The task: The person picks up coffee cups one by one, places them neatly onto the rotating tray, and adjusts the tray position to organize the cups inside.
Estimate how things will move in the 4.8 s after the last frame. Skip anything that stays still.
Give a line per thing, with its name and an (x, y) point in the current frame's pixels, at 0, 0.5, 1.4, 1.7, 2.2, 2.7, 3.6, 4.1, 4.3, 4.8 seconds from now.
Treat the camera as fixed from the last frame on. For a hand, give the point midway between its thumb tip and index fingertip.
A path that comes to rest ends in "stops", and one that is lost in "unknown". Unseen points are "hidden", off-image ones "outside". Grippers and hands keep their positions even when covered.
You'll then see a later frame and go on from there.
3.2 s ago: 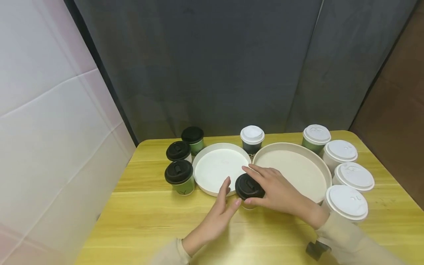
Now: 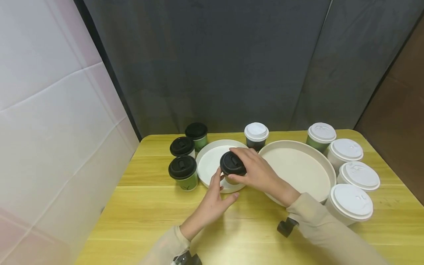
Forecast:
brown paper cup with black lid: (233, 167) (232, 169) (231, 170) (231, 171) (230, 171) (231, 172) (231, 172) (227, 172) (225, 172) (218, 172)
left hand: (221, 176) (220, 177) (218, 179) (218, 179) (216, 180) (213, 183) (216, 199) (212, 200) (210, 199) (202, 195)

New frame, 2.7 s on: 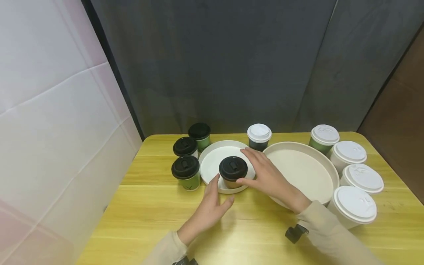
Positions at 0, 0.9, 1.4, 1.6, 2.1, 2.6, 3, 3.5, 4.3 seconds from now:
brown paper cup with black lid: (233, 172) (233, 172) (230, 172) (228, 173) (221, 172) (217, 171) (217, 171) (217, 171) (213, 169)
left hand: (216, 184) (219, 199) (215, 200) (212, 200) (204, 195) (209, 202) (230, 203) (235, 203) (225, 203)
right hand: (230, 165) (241, 182) unknown

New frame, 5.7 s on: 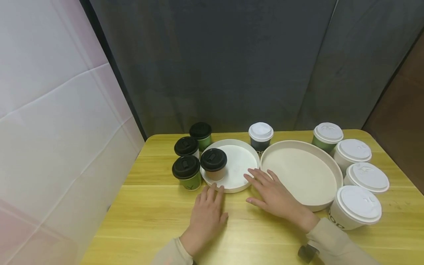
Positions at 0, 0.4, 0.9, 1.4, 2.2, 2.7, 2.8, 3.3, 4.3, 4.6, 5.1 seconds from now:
brown paper cup with black lid: (214, 163) (213, 162) (212, 159) (211, 157) stops
left hand: (216, 198) (215, 197) (210, 197) (208, 195) (209, 186) (193, 167) (191, 166) (183, 163) stops

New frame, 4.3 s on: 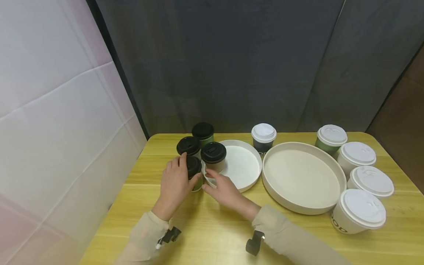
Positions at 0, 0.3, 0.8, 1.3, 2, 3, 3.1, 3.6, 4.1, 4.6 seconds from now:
green paper cup with black lid: (190, 172) (191, 173) (193, 174) (195, 174) (207, 172) (226, 168) (227, 168) stops
left hand: (183, 163) (184, 163) (185, 162) (190, 162) (202, 162) (221, 162) (222, 162) (225, 162) stops
right hand: (196, 176) (195, 176) (193, 177) (194, 178) (208, 177) (230, 176) (231, 176) (233, 177) stops

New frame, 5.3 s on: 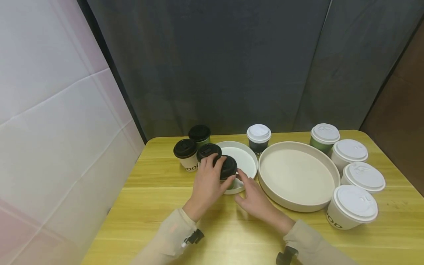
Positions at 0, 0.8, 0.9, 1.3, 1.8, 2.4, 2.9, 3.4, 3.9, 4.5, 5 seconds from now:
brown paper cup with black lid: (209, 154) (209, 154) (209, 154) (209, 154) (209, 154) (209, 154) (209, 154) (209, 155) (210, 152) (213, 148) (216, 148)
green paper cup with black lid: (225, 172) (224, 172) (224, 171) (223, 171) (223, 171) (223, 171) (223, 171) (221, 172) (216, 171) (210, 168) (207, 164)
left hand: (220, 166) (220, 166) (220, 166) (225, 168) (236, 186) (239, 198) (239, 201) (236, 202) (229, 204) (218, 202) (212, 201)
right hand: (229, 180) (229, 180) (229, 180) (234, 177) (239, 178) (242, 185) (241, 187) (240, 188) (238, 190) (235, 191) unknown

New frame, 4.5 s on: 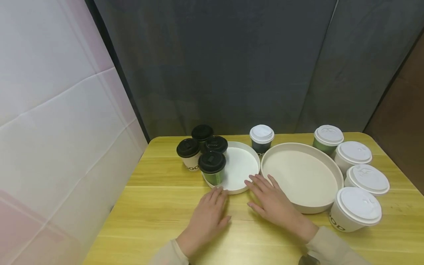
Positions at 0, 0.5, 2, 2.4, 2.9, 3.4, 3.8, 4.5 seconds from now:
brown paper cup with black lid: (217, 148) (220, 148) (226, 145) stops
green paper cup with black lid: (213, 168) (210, 164) (208, 157) stops
left hand: (220, 202) (214, 201) (200, 192) unknown

